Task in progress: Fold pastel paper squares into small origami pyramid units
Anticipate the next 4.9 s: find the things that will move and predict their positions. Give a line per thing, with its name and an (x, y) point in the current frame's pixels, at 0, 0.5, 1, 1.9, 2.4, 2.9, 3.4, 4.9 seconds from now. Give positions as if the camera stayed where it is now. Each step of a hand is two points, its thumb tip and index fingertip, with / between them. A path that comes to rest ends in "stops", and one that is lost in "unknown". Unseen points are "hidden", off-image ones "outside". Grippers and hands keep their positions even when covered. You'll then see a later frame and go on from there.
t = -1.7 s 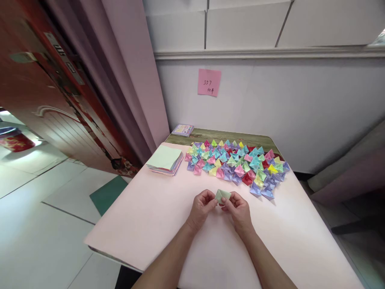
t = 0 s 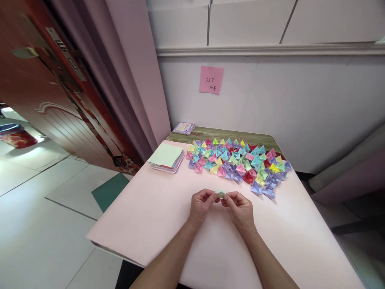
left hand: (218, 195)/(217, 197) (217, 194)/(213, 190) (227, 200)/(223, 199) (228, 206)/(224, 212) (220, 191)/(217, 200) (222, 193)/(220, 194) (223, 193)/(218, 194) (222, 198)/(220, 201)
right hand: (225, 197)/(225, 198) (224, 196)/(229, 194) (226, 195)/(225, 199) (228, 195)/(226, 197) (223, 196)/(223, 201) (231, 190)/(229, 190) (227, 193)/(225, 191) (226, 198)/(226, 202)

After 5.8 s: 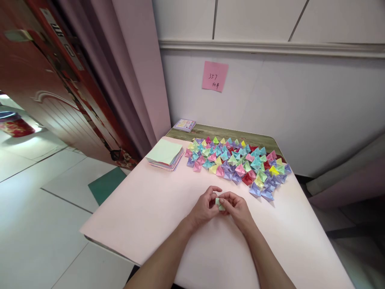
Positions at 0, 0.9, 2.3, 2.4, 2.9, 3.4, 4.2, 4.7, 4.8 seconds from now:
small light green origami unit: (220, 204) (217, 201) (221, 202) (221, 202) (219, 201) (221, 199) (220, 197) (225, 194) (223, 194)
left hand: (222, 207)/(223, 193) (217, 192)/(214, 191) (223, 199)/(220, 200) (223, 198)/(219, 201) (222, 196)/(218, 190) (222, 197)/(219, 193) (217, 192)/(214, 194) (223, 198)/(220, 201) (222, 197)/(220, 192)
right hand: (220, 199)/(220, 197) (220, 203)/(219, 197) (224, 197)/(224, 201) (223, 197)/(223, 201) (222, 198)/(223, 200) (224, 197)/(227, 194) (219, 201)/(221, 199) (225, 197)/(225, 196) (225, 197)/(225, 196)

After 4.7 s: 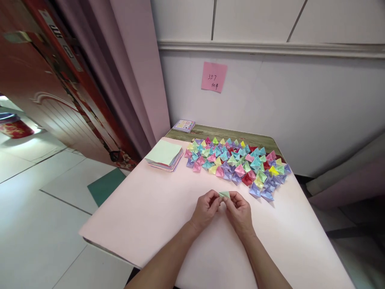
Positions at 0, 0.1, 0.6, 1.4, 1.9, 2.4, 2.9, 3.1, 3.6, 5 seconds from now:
small light green origami unit: (224, 195) (223, 195) (220, 195) (219, 197) (223, 200) (221, 203) (219, 201) (219, 201) (220, 199) (220, 203)
left hand: (223, 199)/(220, 202) (222, 198)/(220, 193) (220, 196)/(219, 195) (220, 196)/(214, 189) (221, 197)/(220, 199) (221, 199)/(218, 204) (199, 185)/(202, 182) (205, 189)/(207, 187) (219, 199)/(219, 201) (213, 203)/(217, 205)
right hand: (225, 198)/(224, 197) (225, 198)/(225, 197) (225, 199)/(225, 197) (222, 199)/(224, 200) (224, 200)/(228, 195) (222, 203)/(222, 208) (237, 194)/(234, 189) (231, 195)/(231, 194) (224, 200)/(223, 200) (230, 205)/(223, 204)

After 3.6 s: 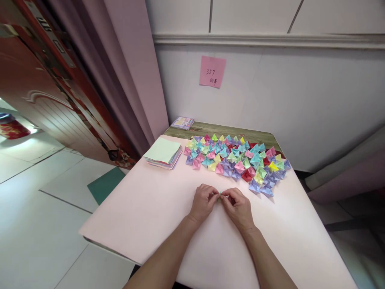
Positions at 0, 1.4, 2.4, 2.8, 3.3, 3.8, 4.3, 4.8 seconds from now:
small light green origami unit: (220, 196) (220, 199) (219, 203) (220, 202) (221, 202) (219, 202) (210, 171) hidden
left hand: (218, 195)/(219, 197) (212, 199)/(216, 202) (211, 201)/(217, 203) (215, 203)/(218, 204) (218, 200)/(220, 202) (213, 200)/(217, 204) (207, 171)/(208, 176) (195, 141)/(195, 140)
right hand: (224, 196)/(222, 196) (230, 201)/(223, 200) (227, 204)/(223, 204) (224, 203)/(222, 204) (226, 203)/(222, 204) (226, 204)/(224, 205) (231, 191)/(232, 185) (226, 190)/(224, 190)

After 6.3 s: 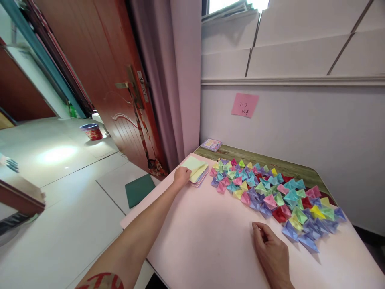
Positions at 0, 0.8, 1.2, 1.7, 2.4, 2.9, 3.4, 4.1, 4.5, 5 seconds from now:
light green paper square: (192, 165) (193, 165) (220, 188) (237, 225) (237, 220) (236, 219) (251, 207) (237, 206) (240, 213) (237, 206)
left hand: (191, 172)/(191, 177) (188, 165)/(188, 164) (209, 201)/(215, 202) (221, 237)/(229, 234) (219, 220)/(218, 211) (217, 224)/(227, 224) (228, 211)/(222, 199) (235, 207)/(233, 206) (240, 214)/(237, 210) (236, 211)/(236, 212)
right hand: (256, 227)/(254, 228) (255, 228)/(253, 229) (254, 228)/(260, 215) (257, 241)/(243, 226) (250, 227)/(255, 217) (238, 226)/(250, 216) (252, 215)/(253, 214) (253, 224)/(249, 210) (250, 228)/(245, 222) (249, 220)/(250, 220)

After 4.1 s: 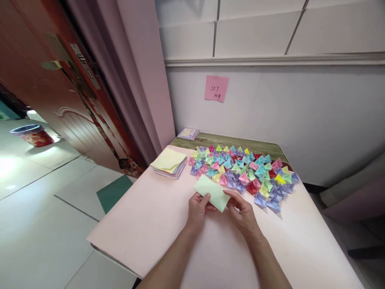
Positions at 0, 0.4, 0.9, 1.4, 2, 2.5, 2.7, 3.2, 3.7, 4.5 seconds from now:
light green paper square: (212, 193) (215, 198) (212, 193) (219, 197) (218, 203) (220, 204) (219, 205) (223, 203) (224, 210) (224, 210)
left hand: (212, 193)/(211, 193) (217, 199)/(215, 195) (213, 197)/(214, 197) (221, 204)/(219, 199) (210, 196)/(212, 192) (215, 198)/(218, 198) (218, 201)/(219, 201) (219, 203)/(217, 202) (217, 206)/(216, 209) (217, 207)/(217, 209)
right hand: (229, 205)/(225, 192) (227, 208)/(223, 204) (225, 202)/(226, 202) (223, 203)/(222, 201) (221, 208)/(221, 208) (221, 206)/(222, 206) (219, 208)/(222, 206) (225, 201)/(227, 206) (233, 200)/(225, 205) (227, 204)/(224, 204)

